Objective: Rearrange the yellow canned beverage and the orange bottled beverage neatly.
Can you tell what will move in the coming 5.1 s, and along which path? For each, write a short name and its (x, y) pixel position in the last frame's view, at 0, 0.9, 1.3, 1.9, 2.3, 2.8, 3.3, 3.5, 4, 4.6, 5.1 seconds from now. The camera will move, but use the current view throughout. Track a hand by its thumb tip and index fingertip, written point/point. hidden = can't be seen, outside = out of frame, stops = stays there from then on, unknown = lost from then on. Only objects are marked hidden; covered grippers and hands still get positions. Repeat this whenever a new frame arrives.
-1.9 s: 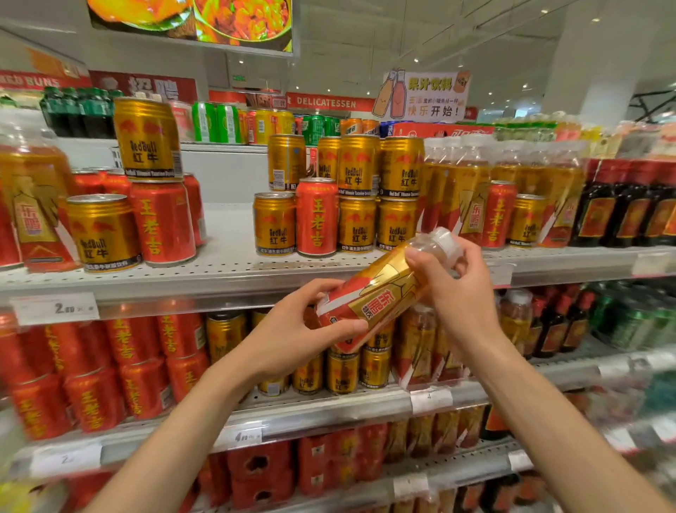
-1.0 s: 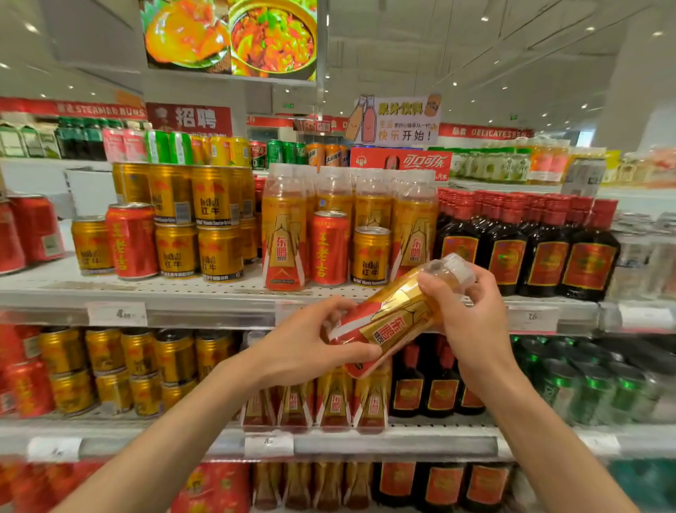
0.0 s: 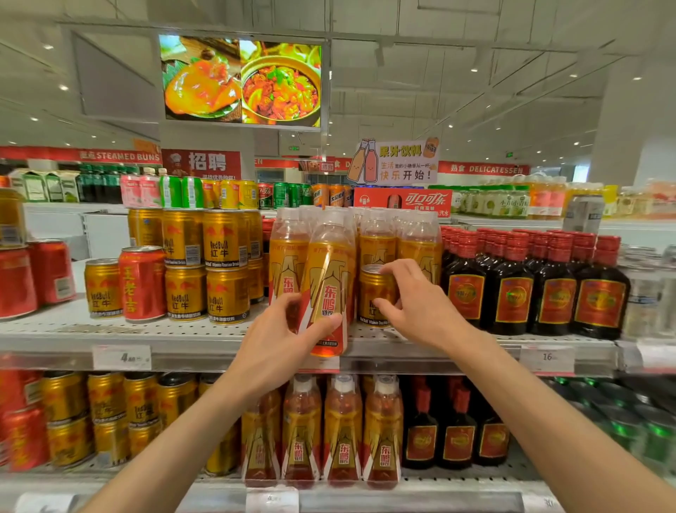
orange drink bottle: (328, 283) (373, 277) (376, 275) stops
yellow Red Bull can: (376, 296) (436, 325) (438, 334) (434, 340) (428, 343) (435, 380) (398, 395) (339, 388) (124, 336) (67, 245) (92, 236)
left hand: (340, 311)/(304, 286) (391, 307)/(345, 278) (388, 314)/(347, 258) (375, 305)/(369, 252) (376, 312)/(370, 255) (425, 403)/(413, 361) (372, 412)/(369, 368) (299, 406)/(308, 358) (49, 356)/(82, 311) (46, 288)/(53, 248) (94, 287)/(98, 255)
right hand: (372, 299)/(380, 270) (426, 310)/(459, 302) (428, 318)/(459, 309) (425, 322)/(455, 314) (421, 322)/(451, 318) (450, 358)/(456, 343) (415, 371)/(416, 367) (351, 363)/(357, 361) (117, 312)/(144, 307) (28, 219)/(72, 203) (48, 211)/(91, 203)

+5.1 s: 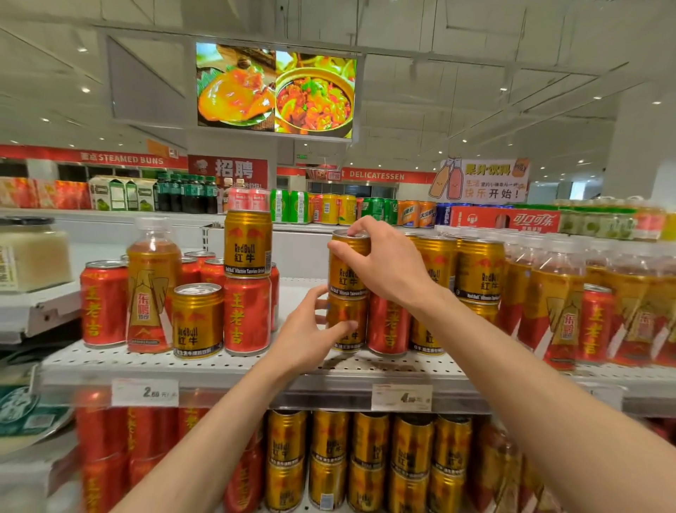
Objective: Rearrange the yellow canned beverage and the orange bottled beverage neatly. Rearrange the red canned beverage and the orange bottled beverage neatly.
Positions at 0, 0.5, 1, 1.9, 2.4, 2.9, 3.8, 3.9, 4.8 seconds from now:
red drink can: (595, 323) (595, 323) (595, 323) (595, 323) (595, 323) (595, 323) (605, 325) (609, 326) (675, 409)
left hand: (357, 319)/(335, 282) (353, 319)/(332, 276) (353, 316)/(330, 273) (375, 456)/(377, 431) (540, 454)/(534, 429) (587, 352)/(559, 325) (573, 343)/(527, 296) (572, 344)/(527, 297) outside
right hand: (332, 239)/(349, 230) (332, 245)/(351, 237) (334, 253)/(353, 231) (472, 470)/(467, 454) (645, 479)/(635, 471) outside (613, 311)/(635, 306) (616, 311)/(642, 307) outside

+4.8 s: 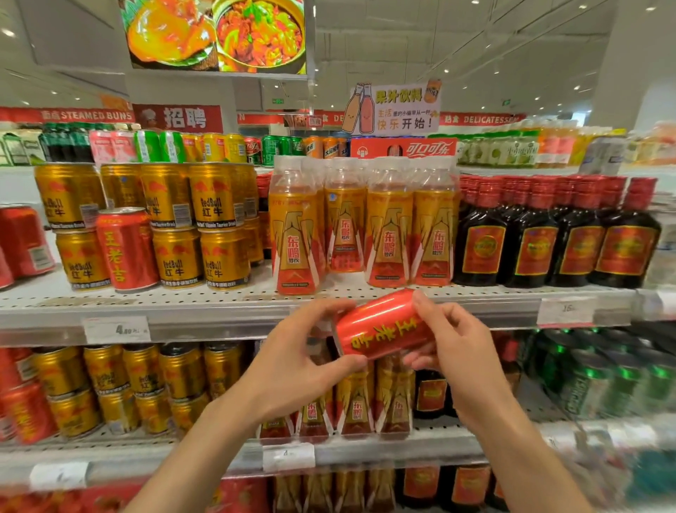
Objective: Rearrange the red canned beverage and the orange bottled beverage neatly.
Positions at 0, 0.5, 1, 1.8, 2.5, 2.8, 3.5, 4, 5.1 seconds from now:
red drink can: (382, 325) (340, 358) (119, 363) (15, 318) outside outside outside outside outside
left hand: (365, 358)/(356, 298) (315, 387)/(313, 329) (46, 407)/(61, 339) outside outside outside outside outside outside
right hand: (418, 295)/(416, 319) (373, 330)/(370, 355) (127, 336)/(151, 369) (19, 286)/(43, 311) outside outside outside outside outside

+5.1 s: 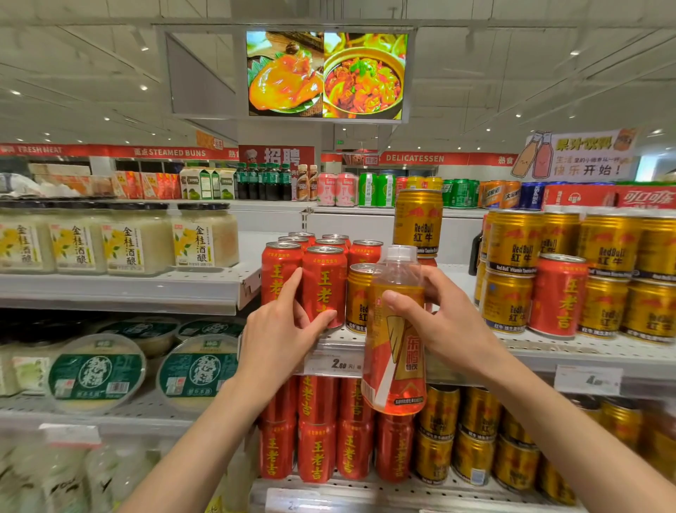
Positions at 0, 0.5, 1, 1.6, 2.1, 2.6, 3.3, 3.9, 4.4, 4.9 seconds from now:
orange drink bottle: (396, 331) (396, 344) (394, 389) (516, 464) outside outside outside outside stops
left hand: (336, 310)/(300, 261) (319, 328)/(314, 309) (364, 454)/(358, 399) (482, 501)/(454, 431) outside outside outside outside outside outside
right hand: (391, 293)/(396, 264) (391, 310)/(409, 280) (406, 353)/(436, 347) (559, 441)/(555, 439) outside outside outside outside outside outside

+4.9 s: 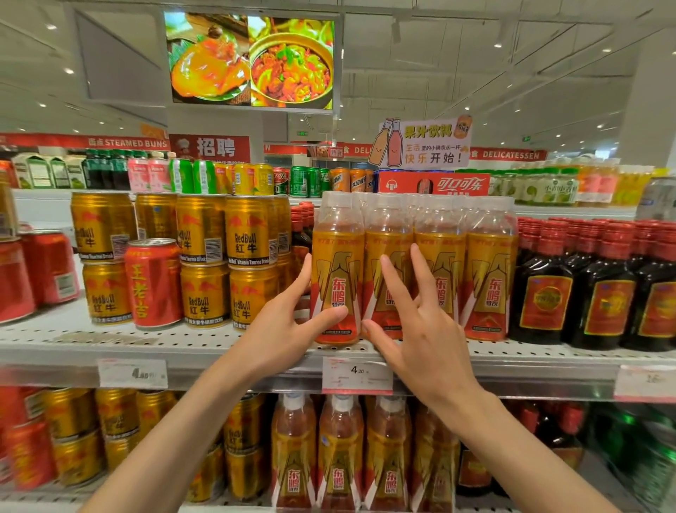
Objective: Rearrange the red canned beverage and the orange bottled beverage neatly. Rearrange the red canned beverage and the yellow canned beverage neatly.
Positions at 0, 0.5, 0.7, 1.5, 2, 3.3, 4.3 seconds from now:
red drink can: (154, 282) (154, 282) (154, 282) (154, 282) (154, 282) (148, 283) (131, 315)
left hand: (345, 306)/(316, 244) (336, 313)/(311, 272) (320, 353)/(313, 331) (139, 510)/(153, 482) (70, 422)/(84, 400) (81, 313)/(87, 296) (56, 355)/(73, 295)
right hand: (363, 320)/(387, 253) (380, 356)/(392, 297) (396, 391)/(400, 341) outside (156, 433)/(168, 424) (98, 269)/(128, 252) (104, 277)/(153, 300)

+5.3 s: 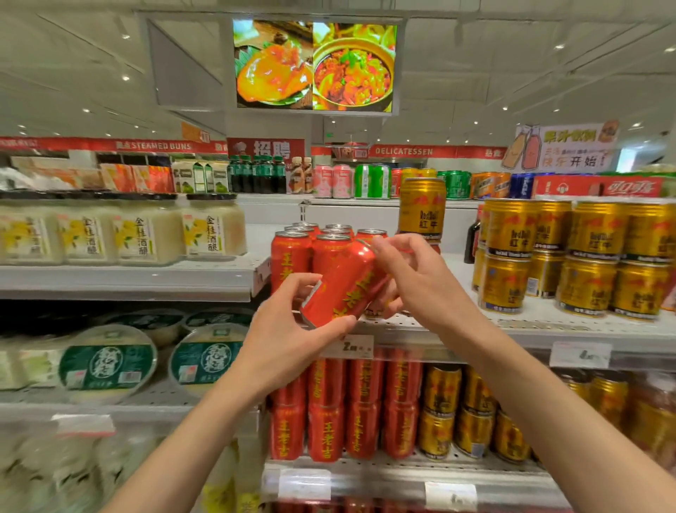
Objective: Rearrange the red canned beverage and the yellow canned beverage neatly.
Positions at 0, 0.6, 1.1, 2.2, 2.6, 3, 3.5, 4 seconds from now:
red drink can: (345, 283) (321, 282) (359, 279) (377, 279) (375, 273) stops
yellow Red Bull can: hidden (377, 283) (418, 297) (438, 295) (439, 294) (435, 294) (485, 323) (605, 298)
left hand: (354, 318)/(329, 279) (332, 311)/(297, 277) (376, 306)/(338, 275) (387, 307)/(365, 245) (385, 295)/(375, 241) (391, 324)/(390, 286) (470, 357)/(456, 306) (614, 332)/(580, 287)
right hand: (373, 238)/(377, 246) (355, 284)/(390, 269) (405, 284)/(441, 277) (428, 282)/(467, 279) (429, 282)/(468, 279) (434, 278)/(471, 285) (506, 304)/(511, 319) (650, 279)/(653, 292)

